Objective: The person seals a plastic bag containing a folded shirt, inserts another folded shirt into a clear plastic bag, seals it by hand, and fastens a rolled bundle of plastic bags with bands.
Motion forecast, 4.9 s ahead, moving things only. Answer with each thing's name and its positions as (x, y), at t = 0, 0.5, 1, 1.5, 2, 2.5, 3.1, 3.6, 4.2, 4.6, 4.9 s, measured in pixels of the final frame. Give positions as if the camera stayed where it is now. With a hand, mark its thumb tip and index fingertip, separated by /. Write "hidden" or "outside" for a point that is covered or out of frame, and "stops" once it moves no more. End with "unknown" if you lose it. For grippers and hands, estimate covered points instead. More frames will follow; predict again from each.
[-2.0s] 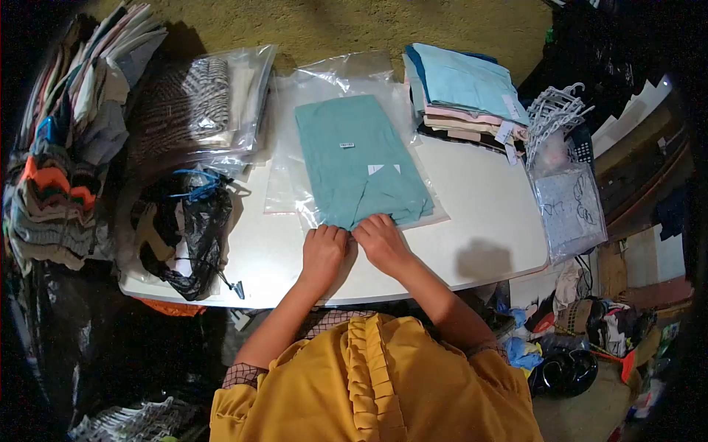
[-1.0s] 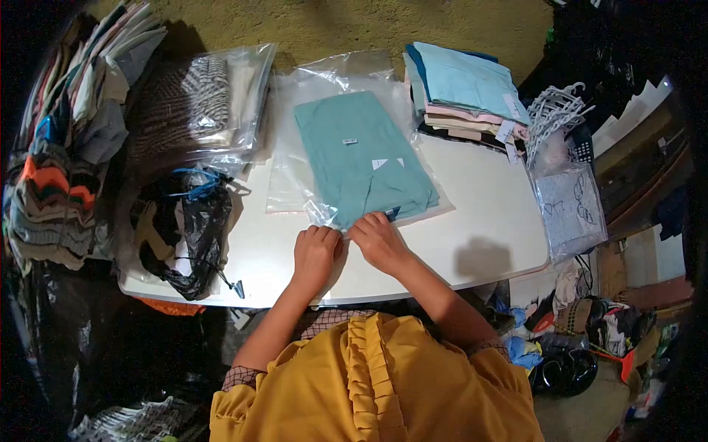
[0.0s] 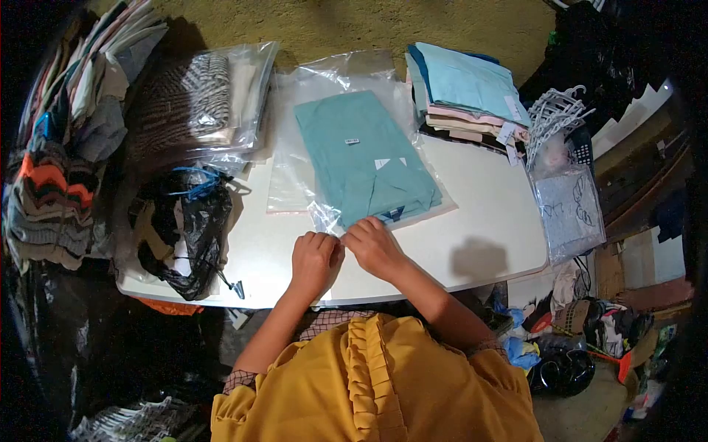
teal shirt in clear plastic bag: (362, 156) (361, 156) (364, 157) (366, 159) (367, 164) (368, 163) (375, 165) (378, 168) (370, 170) (381, 170) (388, 175)
left hand: (337, 250)/(336, 244) (339, 252)/(336, 246) (338, 253)/(336, 251) (324, 261)/(324, 253) (337, 256)/(331, 256) (329, 251)/(323, 258) (340, 260)/(331, 261) (370, 258)/(367, 225) (373, 278)/(372, 247) (305, 154)/(296, 136) (310, 132)/(298, 127)
right hand: (352, 246)/(350, 244) (350, 244)/(350, 242) (360, 245)/(359, 242) (358, 247)/(358, 245) (356, 254)/(358, 252) (401, 240)/(402, 235) (484, 210)/(485, 205) (404, 221)/(404, 198) (425, 222)/(443, 194) (423, 229)/(434, 224) (441, 223)/(442, 223)

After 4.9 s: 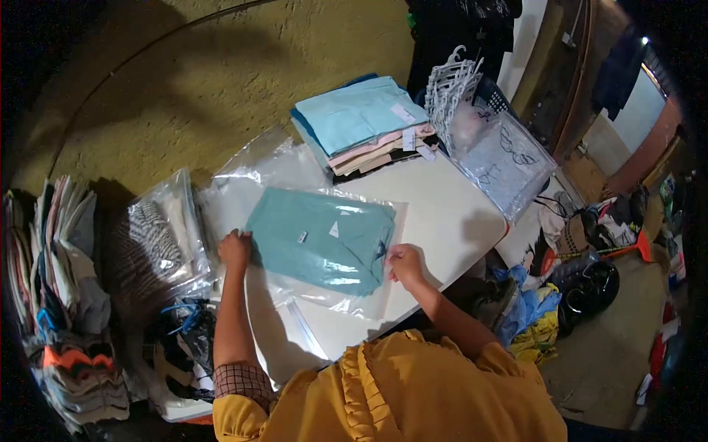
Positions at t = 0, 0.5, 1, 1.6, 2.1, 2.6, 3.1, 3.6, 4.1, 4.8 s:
teal shirt in clear plastic bag: (321, 243) (323, 233) (419, 241) (511, 166) (509, 158) (511, 155) (502, 160) stops
folded light blue shirt: (360, 115) (360, 115) (360, 115) (360, 115) (360, 115) (360, 115) (360, 115) (358, 113) (365, 108) (396, 90)
left hand: (248, 234)/(237, 233) (243, 191)/(242, 196) (336, 259)/(331, 255) (487, 200)/(482, 197) (484, 204)/(473, 191) (407, 245)/(409, 242) (296, 264)/(296, 258) stops
right hand: (386, 254)/(388, 253) (396, 246)/(385, 241) (468, 244)/(466, 237) (544, 128)/(549, 126) (489, 180)/(504, 170) (473, 185)/(482, 175) (328, 155)/(335, 138) (321, 135)/(326, 122) (326, 120)/(326, 112) (415, 104)/(405, 92)

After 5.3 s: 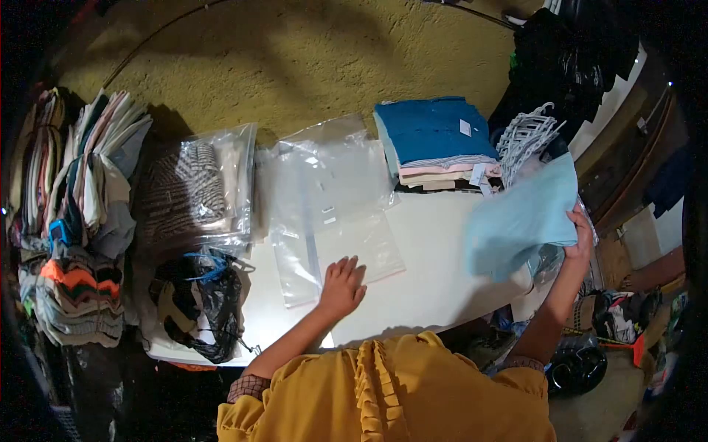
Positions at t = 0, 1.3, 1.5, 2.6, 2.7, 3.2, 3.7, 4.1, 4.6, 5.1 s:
folded light blue shirt: (522, 218) (409, 264) (420, 262) (471, 258) stops
clear plastic bag: (332, 225) (332, 231) (332, 231) (335, 235) (335, 236) (332, 226) (335, 225) (334, 230) (345, 227) (348, 228)
left hand: (364, 288)/(362, 269) (358, 278)/(353, 266) (372, 271)/(361, 249) (353, 290)/(356, 277) (352, 289)/(354, 277) (310, 239)/(311, 227) (319, 252)/(323, 238) (332, 262)/(329, 250) (337, 258)/(334, 248) (352, 265)/(341, 250)
right hand: (569, 213)/(563, 192) (461, 256)/(473, 247) (470, 263)/(468, 258) (365, 278)/(379, 275) (368, 278)/(377, 278) (391, 276)/(401, 262) (380, 271)/(399, 242) (371, 247)/(375, 237) (418, 233)/(420, 233) (428, 238)/(435, 229)

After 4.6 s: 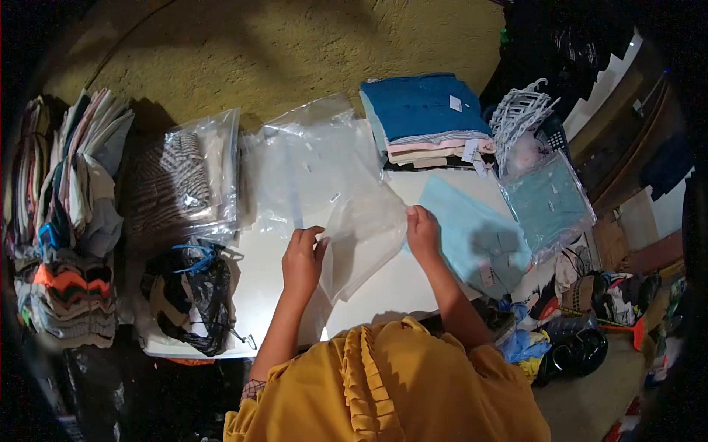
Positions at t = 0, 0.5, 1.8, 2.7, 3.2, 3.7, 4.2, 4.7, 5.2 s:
folded light blue shirt: (471, 235) (471, 236) (391, 249) (378, 241) (378, 243) (357, 240) (357, 258) (358, 261) (353, 262)
clear plastic bag: (332, 208) (335, 208) (322, 188) (318, 180) (320, 180) (332, 166) (340, 190) (350, 213) (346, 214)
left hand: (324, 240)/(320, 230) (340, 247)/(328, 232) (344, 250)/(346, 230) (323, 254)/(297, 233) (331, 258)/(315, 244) (297, 211)/(293, 207) (300, 267)/(299, 257) (306, 296)/(302, 286) (306, 302)/(304, 290)
right hand: (409, 211)/(412, 212) (421, 216)/(427, 208) (358, 269)/(360, 247) (349, 245)/(351, 218) (381, 203)/(390, 182) (390, 197)/(390, 199) (406, 237)/(405, 240) (417, 274)/(414, 276) (422, 267)/(414, 267)

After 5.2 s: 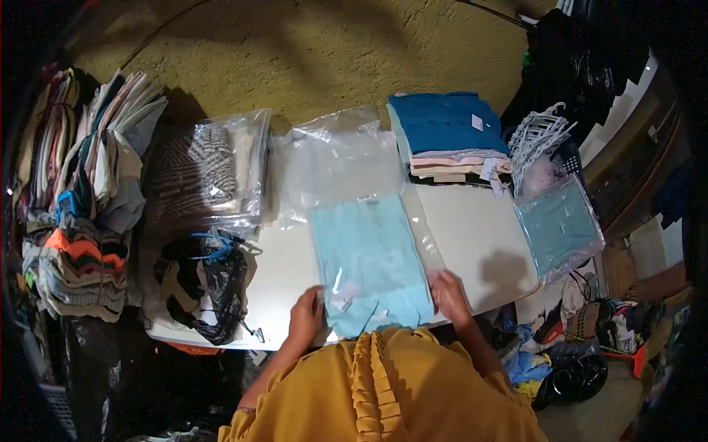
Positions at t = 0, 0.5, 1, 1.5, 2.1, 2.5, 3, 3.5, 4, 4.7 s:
folded light blue shirt: (370, 265) (365, 262) (356, 230) (361, 238) (356, 236) (349, 211) (348, 203) (347, 195) (345, 196) (354, 204)
clear plastic bag: (367, 219) (360, 210) (351, 194) (358, 205) (357, 200) (347, 195) (344, 190) (344, 192) (352, 192) (358, 200)
left hand: (319, 301)/(320, 289) (322, 282)/(322, 270) (311, 266)/(312, 256) (327, 279)/(323, 262) (330, 272)/(330, 247) (326, 269)/(324, 242) (327, 266)/(325, 241) (327, 264)/(326, 240) (330, 266)/(331, 245) (332, 282)/(334, 274)
right hand: (435, 277)/(427, 277) (411, 261)/(409, 252) (413, 232)/(403, 232) (402, 276)/(408, 274) (334, 227)/(338, 204) (326, 200)/(330, 179) (333, 199)/(337, 186) (329, 197)/(334, 178) (395, 244)/(399, 227) (362, 264)/(365, 240)

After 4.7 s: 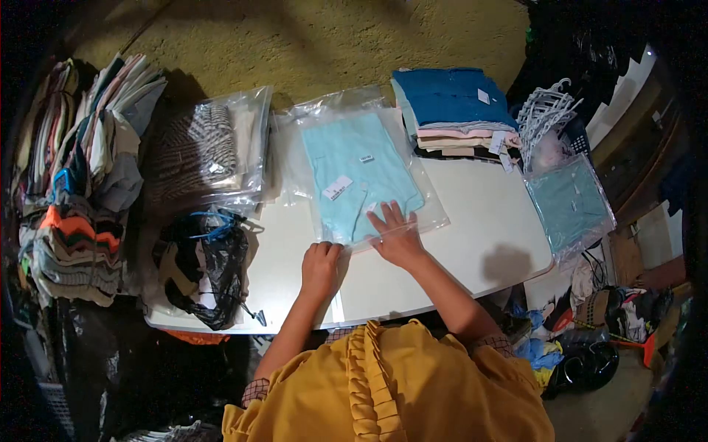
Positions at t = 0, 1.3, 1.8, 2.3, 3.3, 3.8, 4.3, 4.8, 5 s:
folded light blue shirt: (360, 177) (361, 178) (361, 178) (361, 178) (363, 180) (356, 195) stops
clear plastic bag: (364, 175) (366, 179) (366, 179) (366, 179) (367, 179) (358, 190) stops

